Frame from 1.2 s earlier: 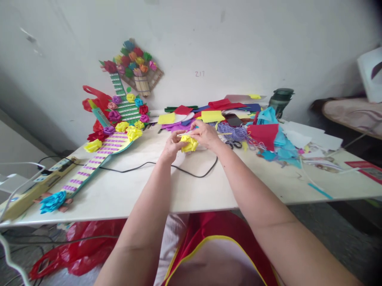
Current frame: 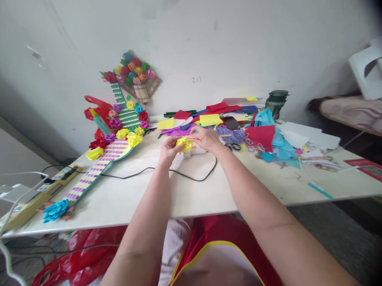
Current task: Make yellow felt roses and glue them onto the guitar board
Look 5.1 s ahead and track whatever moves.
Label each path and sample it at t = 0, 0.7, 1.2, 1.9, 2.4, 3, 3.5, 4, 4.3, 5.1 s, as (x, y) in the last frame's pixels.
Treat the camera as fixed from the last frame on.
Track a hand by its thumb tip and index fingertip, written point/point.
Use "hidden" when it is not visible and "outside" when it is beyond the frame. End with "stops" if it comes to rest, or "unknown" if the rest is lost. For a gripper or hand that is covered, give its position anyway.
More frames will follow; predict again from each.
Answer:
yellow felt rose: (184, 145) (181, 143) (175, 140) (176, 138) (178, 139) (178, 140) (177, 140) (177, 140) (177, 139) (173, 139)
white hot glue gun: (195, 151) (195, 151) (189, 149) (202, 129) (198, 131) (196, 132) (194, 133) (195, 133) (196, 132) (198, 126)
thin wooden stick: (192, 137) (212, 142) hidden hidden hidden hidden hidden hidden hidden hidden
left hand: (187, 146)/(181, 139) (182, 144)/(176, 138) (178, 141)/(172, 136) (177, 141)/(173, 135) (178, 142)/(174, 135) (178, 142)/(176, 134) (178, 141)/(175, 134) (178, 140)/(174, 134) (180, 140)/(174, 134) (171, 138)/(168, 132)
right hand: (190, 139)/(187, 139) (211, 141)/(211, 143) (195, 155)/(191, 146) (196, 140)/(203, 139) (194, 143)/(203, 140) (194, 143)/(199, 140) (193, 142)/(194, 138) (193, 142)/(194, 138) (193, 141)/(195, 137) (194, 133)/(201, 135)

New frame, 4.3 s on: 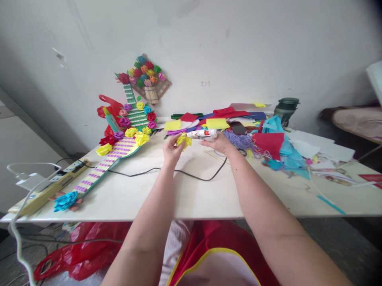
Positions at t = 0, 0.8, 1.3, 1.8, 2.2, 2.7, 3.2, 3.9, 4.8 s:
yellow felt rose: (184, 141) (179, 140) (177, 141) (183, 143) (187, 145) (188, 147) (190, 147) (185, 145) (189, 147)
white hot glue gun: (204, 134) (207, 129) (196, 145) (191, 150) (194, 152) (194, 152) (194, 152) (194, 152) hidden
left hand: (186, 141)/(181, 135) (178, 139)/(175, 133) (176, 140)/(172, 133) (182, 143)/(175, 137) (188, 146)/(181, 137) (188, 150)/(184, 138) (190, 150)/(187, 139) (183, 144)/(178, 136) (189, 147)/(182, 139)
right hand: (199, 144)/(201, 140) (200, 136)/(208, 138) (202, 151)/(199, 143) (198, 155)/(195, 149) (199, 143)/(198, 141) (193, 141)/(191, 141) (194, 141)/(191, 142) (195, 135)/(191, 134) (189, 144)/(187, 137)

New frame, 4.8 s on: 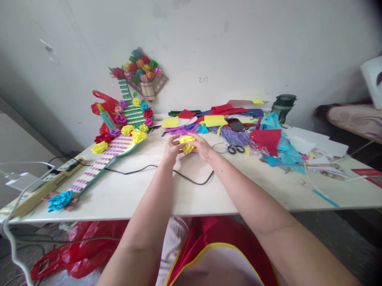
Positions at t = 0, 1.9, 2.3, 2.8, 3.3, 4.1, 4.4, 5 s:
yellow felt rose: (187, 144) (181, 147) (181, 148) (181, 149) (181, 149) (179, 148) (178, 147) (182, 147)
left hand: (187, 144)/(180, 136) (179, 139)/(185, 134) stops
right hand: (187, 142)/(185, 134) (183, 149)/(179, 139) (183, 150)/(180, 140) (183, 151)/(180, 142) (184, 150)/(180, 139) (182, 150)/(176, 142) (182, 148)/(175, 143) (185, 147)/(178, 138)

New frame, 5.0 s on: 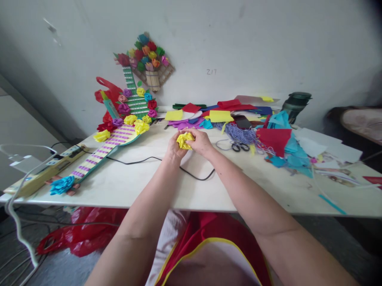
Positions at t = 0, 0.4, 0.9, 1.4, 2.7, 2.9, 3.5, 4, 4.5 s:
left hand: (181, 131)/(185, 127) (184, 131)/(188, 129) (177, 129)/(187, 129) (187, 134)/(193, 131) (192, 141)/(192, 131) (192, 143)/(192, 132) (193, 142)/(192, 132) (189, 139)/(186, 129) (187, 133)/(191, 130)
right hand: (188, 142)/(181, 131) (191, 141)/(186, 131) (192, 141)/(187, 131) (194, 141)/(185, 130) (195, 138)/(194, 137) (196, 138)/(194, 137) (197, 138)/(194, 138) (198, 135)/(194, 132) (192, 141)/(191, 129)

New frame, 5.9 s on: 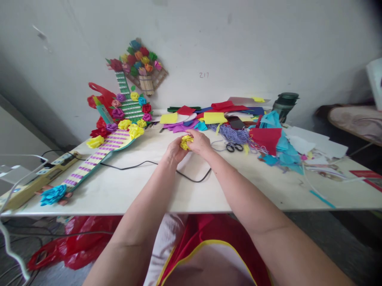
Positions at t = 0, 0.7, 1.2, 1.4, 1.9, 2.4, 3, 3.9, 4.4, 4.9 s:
yellow felt rose: (186, 143) (183, 140) (178, 138) (178, 138) (178, 139) (179, 139) (179, 139) (179, 140) (177, 143) (177, 151)
thin wooden stick: hidden hidden (223, 157) (223, 157) (216, 147) (197, 128) (195, 138) stops
left hand: (185, 136)/(188, 134) (185, 142)/(181, 132) (182, 140)/(176, 133) (182, 139)/(176, 134) (182, 140)/(176, 135) (181, 141)/(177, 134) (182, 141)/(176, 134) (182, 140)/(177, 135) (178, 143)/(174, 136) (174, 132)/(173, 134)
right hand: (189, 142)/(185, 132) (202, 137)/(198, 134) (217, 149)/(215, 147) (217, 151)/(215, 148) (214, 145)/(212, 145) (201, 132)/(205, 137) (202, 138)/(207, 142) (204, 138)/(206, 141) (203, 135)/(206, 140) (202, 137)/(202, 138)

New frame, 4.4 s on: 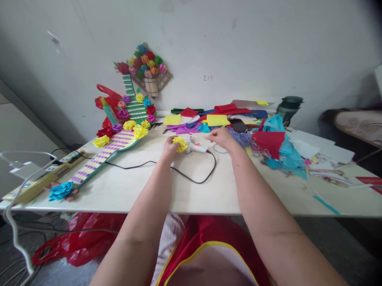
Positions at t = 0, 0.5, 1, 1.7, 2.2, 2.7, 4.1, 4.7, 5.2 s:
yellow felt rose: (180, 144) (179, 152) stops
thin wooden stick: (199, 137) (197, 137) (192, 139) (187, 137) (187, 137) (187, 137) (187, 141) (190, 140) (190, 140)
left hand: (181, 144)/(177, 137) (178, 133)/(176, 136) (182, 135)/(179, 138) (182, 135)/(185, 140) (184, 133)/(185, 140) (186, 134)/(185, 139) (185, 133)/(184, 138) (165, 136)/(168, 142) (178, 152)/(177, 143)
right hand: (206, 137)/(209, 142) (204, 138)/(205, 140) (198, 140)/(198, 141) (192, 141)/(189, 139) (191, 139)/(187, 138) (191, 139)/(188, 142) (190, 141)/(190, 147) (191, 143)/(191, 148) (192, 142)/(195, 148)

